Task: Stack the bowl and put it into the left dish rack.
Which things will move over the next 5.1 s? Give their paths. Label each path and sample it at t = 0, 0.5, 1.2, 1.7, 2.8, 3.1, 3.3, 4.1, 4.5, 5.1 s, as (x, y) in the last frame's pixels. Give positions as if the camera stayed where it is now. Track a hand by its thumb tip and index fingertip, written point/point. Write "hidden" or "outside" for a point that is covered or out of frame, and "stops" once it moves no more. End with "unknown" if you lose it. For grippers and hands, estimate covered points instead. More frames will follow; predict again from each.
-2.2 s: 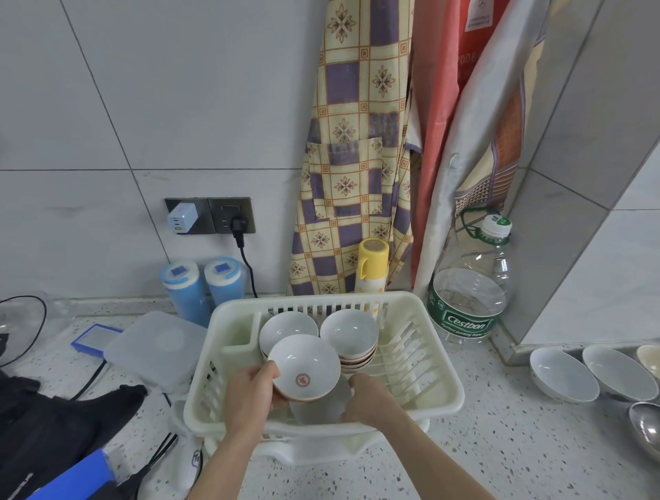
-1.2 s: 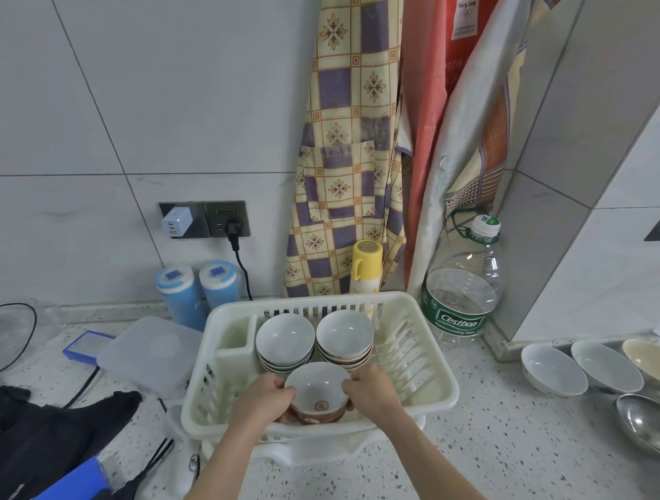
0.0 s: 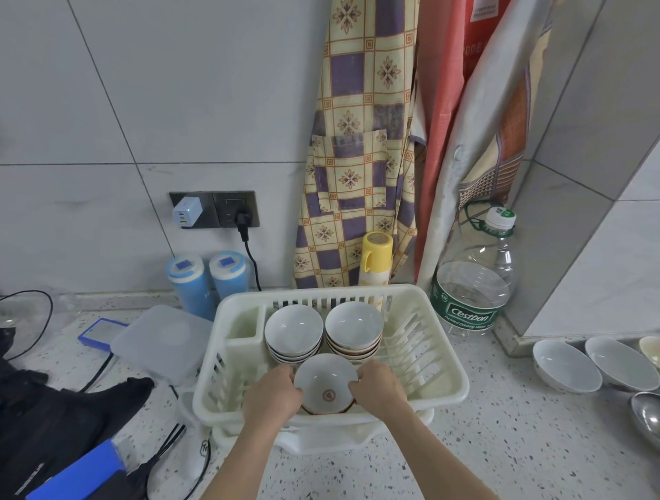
white ceramic bowl: (567, 366) (567, 366) (567, 366) (567, 366) (562, 370) (552, 382) (551, 383) (322, 357) (276, 347) (260, 333)
white ceramic bowl: hidden hidden outside outside outside outside outside (486, 369) (365, 364) (339, 368)
left hand: (296, 382)/(293, 377) (293, 364)/(291, 367) (483, 401)/(482, 403) (617, 462)/(622, 468) (555, 396)/(551, 393) (540, 406)/(528, 401) (534, 406)/(527, 396) (294, 392)/(309, 389) (249, 376)/(260, 375) (241, 360)/(253, 361)
right hand: (360, 387)/(363, 391) (357, 360)/(363, 382) (557, 447)/(541, 448) outside outside outside outside (497, 393)/(478, 374) (387, 370)/(375, 358) (369, 366)/(363, 376)

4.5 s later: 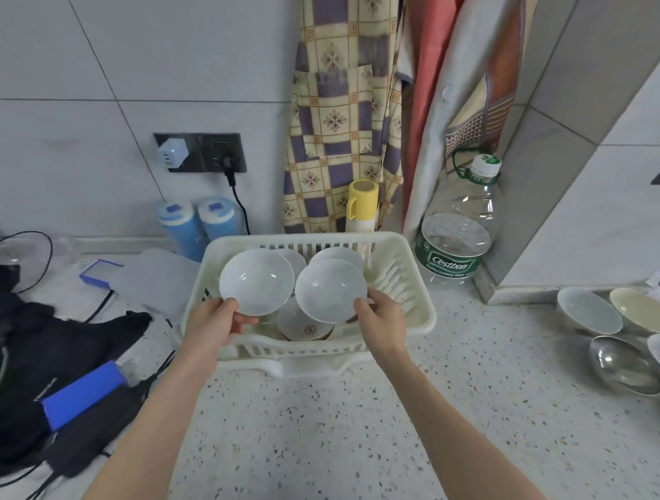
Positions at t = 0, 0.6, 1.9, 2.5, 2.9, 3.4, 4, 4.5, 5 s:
white ceramic bowl: (257, 281) (243, 270) (256, 276) (275, 282) (301, 303) (305, 307) stops
white ceramic bowl: (331, 291) (309, 295) (298, 305) (304, 313) (304, 313) hidden hidden hidden hidden
left hand: (232, 306)/(242, 305) (225, 293)/(237, 294) (232, 296)/(244, 299) (243, 297)/(253, 300) (272, 306)/(278, 315) (275, 313)/(280, 314) (283, 315)/(275, 314) (278, 300)/(274, 322) (274, 296)/(269, 321)
right hand: (358, 303)/(349, 294) (344, 301)/(338, 311) (335, 311)/(333, 325) (335, 291)/(334, 309) (334, 298)/(320, 297) (336, 309)/(332, 311) (339, 308)/(335, 313) (342, 304)/(338, 328) (343, 301)/(346, 324)

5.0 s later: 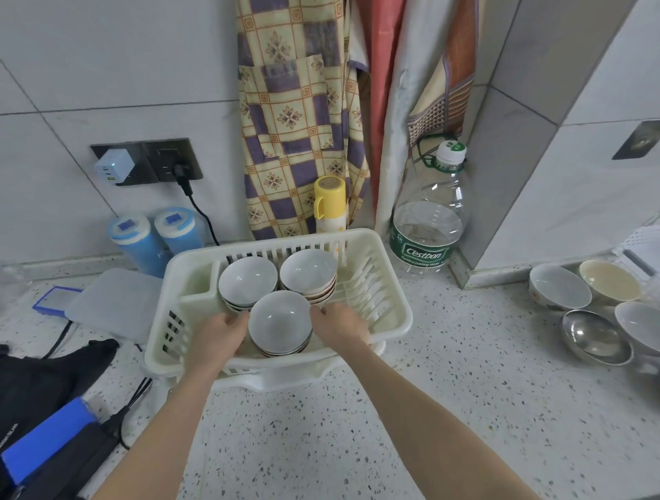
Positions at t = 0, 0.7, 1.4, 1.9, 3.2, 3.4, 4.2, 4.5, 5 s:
white ceramic bowl: (560, 287) (560, 287) (560, 287) (562, 286) (531, 270) (489, 275) (264, 294) (249, 281) (249, 278)
white ceramic bowl: (640, 327) (640, 327) (640, 327) (645, 329) (640, 288) (594, 288) (377, 289) (363, 301) (345, 315)
left hand: (245, 311)/(243, 337) (383, 357)/(398, 347) (555, 329)/(553, 330) (541, 294)/(545, 306) (514, 294)/(525, 300) (470, 299)/(480, 306) (245, 312)/(268, 331) (237, 301)/(258, 314) (237, 297)/(247, 313)
right hand: (318, 308)/(322, 331) (519, 322)/(507, 325) (655, 362)/(655, 363) (646, 349)/(637, 339) (659, 323)/outside (617, 319)/(626, 334) (406, 294)/(405, 315) (390, 303)/(390, 320) (371, 312)/(374, 315)

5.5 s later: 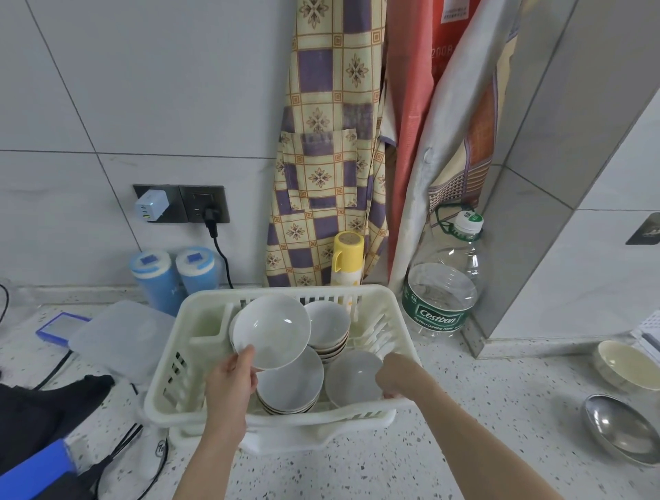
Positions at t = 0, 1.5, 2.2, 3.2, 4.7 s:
white ceramic bowl: (271, 332) (278, 335) (365, 356) (360, 372) (355, 373)
white ceramic bowl: (354, 378) (359, 380) (355, 396) hidden hidden
left hand: (252, 348)/(251, 373) (256, 345)/(272, 367) (337, 354)/(350, 385) (343, 389)/(337, 371) (342, 398)/(342, 382)
right hand: (390, 382)/(386, 387) (395, 367)/(398, 375) (398, 361)/(386, 359) (399, 378)/(397, 378) (397, 365)/(392, 380)

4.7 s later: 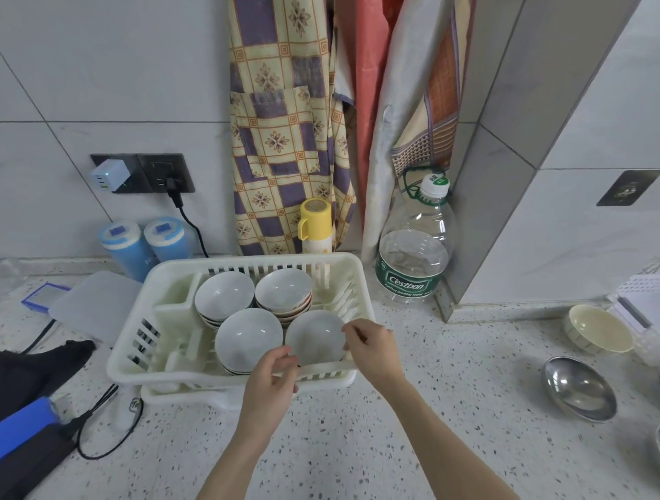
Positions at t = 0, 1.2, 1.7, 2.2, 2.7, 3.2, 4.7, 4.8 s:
white ceramic bowl: hidden outside outside outside outside outside (257, 306) (255, 294)
white ceramic bowl: hidden outside outside outside outside outside (333, 319) (329, 320)
left hand: (294, 361)/(297, 346) (604, 457)/(616, 461) outside outside/(654, 391) outside outside (241, 333)/(257, 342) (241, 322)/(257, 330)
right hand: (352, 330)/(345, 344) outside outside outside outside outside (356, 319)/(351, 322) (352, 318)/(347, 313)

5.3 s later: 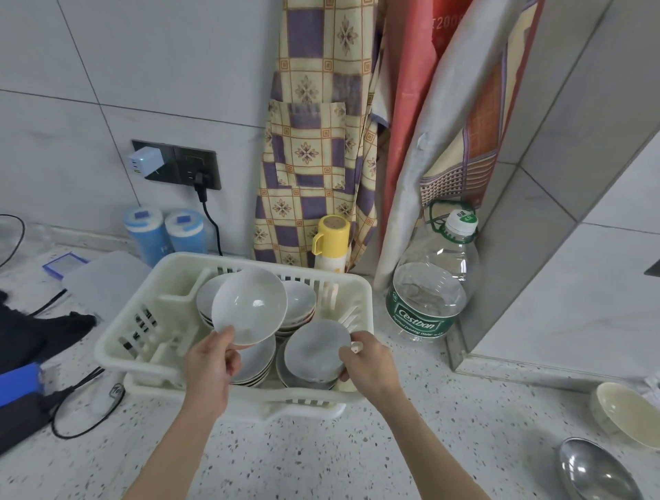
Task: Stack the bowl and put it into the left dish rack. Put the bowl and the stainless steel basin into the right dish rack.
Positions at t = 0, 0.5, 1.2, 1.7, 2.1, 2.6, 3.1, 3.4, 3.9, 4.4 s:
white ceramic bowl: (250, 306) (243, 302) (307, 341) (316, 351) (312, 354) (310, 353) (313, 354) (313, 354) hidden hidden
white ceramic bowl: (318, 350) (311, 359) (312, 378) hidden hidden hidden hidden hidden hidden hidden
left hand: (233, 327)/(238, 335) (231, 325)/(241, 334) (273, 343)/(282, 361) (287, 348)/(292, 352) (280, 358)/(286, 341) (283, 358)/(278, 338) (391, 475)/(384, 449) outside outside outside
right hand: (345, 349)/(347, 336) (343, 357)/(339, 350) (348, 333)/(339, 352) (351, 356)/(346, 351) (350, 358)/(346, 358) (347, 344)/(349, 338) (481, 410)/(468, 394) outside outside outside

